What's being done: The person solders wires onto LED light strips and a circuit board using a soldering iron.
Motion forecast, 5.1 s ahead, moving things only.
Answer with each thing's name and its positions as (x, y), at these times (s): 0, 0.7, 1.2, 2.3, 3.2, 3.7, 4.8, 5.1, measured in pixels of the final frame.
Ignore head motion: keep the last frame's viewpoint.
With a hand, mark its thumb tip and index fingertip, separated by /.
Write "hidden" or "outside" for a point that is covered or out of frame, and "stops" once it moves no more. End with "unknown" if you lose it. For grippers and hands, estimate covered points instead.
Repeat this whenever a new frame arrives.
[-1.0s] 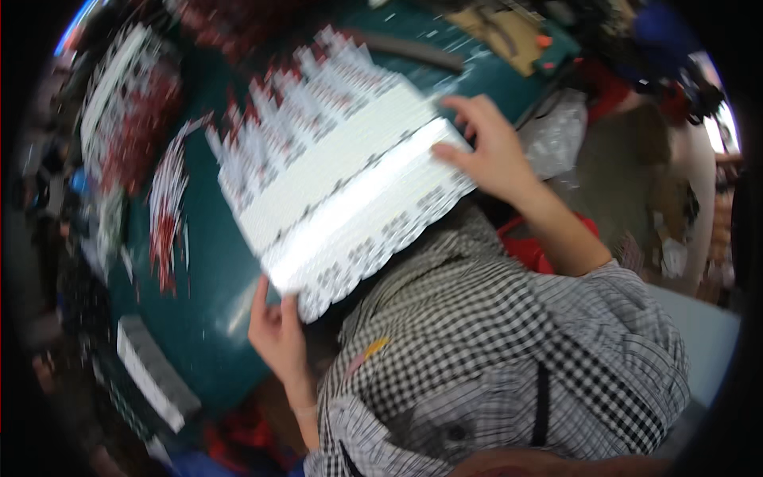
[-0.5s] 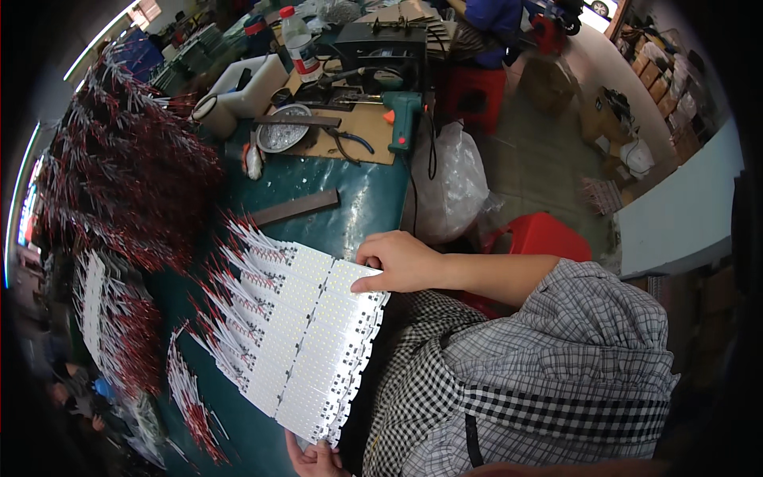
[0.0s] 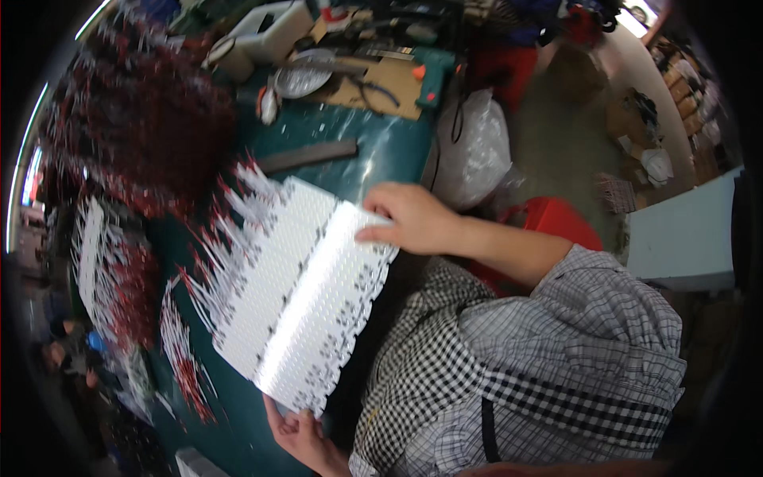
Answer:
left hand: (304, 405)/(264, 392) (301, 389)/(266, 375) (300, 390)/(267, 376) (299, 393)/(267, 380) (287, 381)/(258, 366) (290, 380)/(261, 368) (289, 380)/(257, 367) (299, 384)/(265, 373)
right hand: (361, 239)/(375, 215) (360, 228)/(364, 204) (351, 218)/(359, 202) (368, 225)/(373, 209) (346, 219)/(360, 205) (351, 218)/(368, 206) (339, 217)/(355, 205) (340, 216)/(358, 204)

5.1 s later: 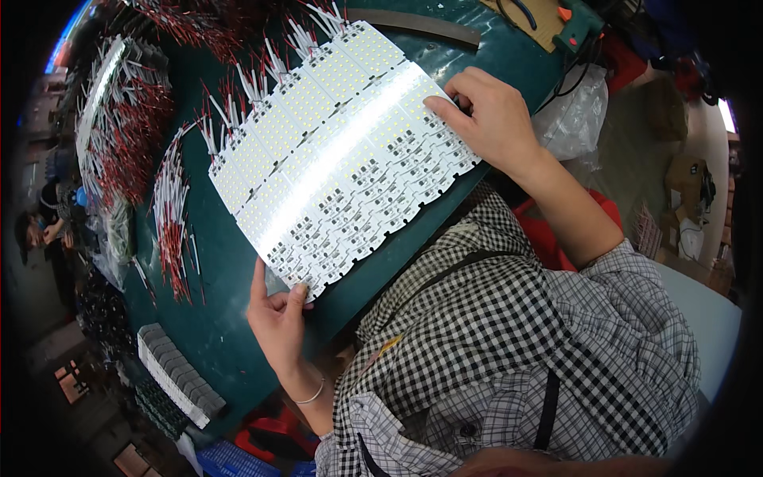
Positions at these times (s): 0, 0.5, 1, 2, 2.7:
stack of white LED panels with wires: (337, 157) (323, 145) (326, 149) (314, 140) (317, 140)
left hand: (302, 284)/(264, 260) (269, 275)/(234, 248) (283, 268)/(251, 244) (265, 251)/(238, 231) (285, 271)/(249, 253)
right hand: (433, 104)/(454, 101) (414, 85)/(441, 86) (409, 89)/(434, 84) (393, 68)/(418, 72) (394, 74)/(430, 80)

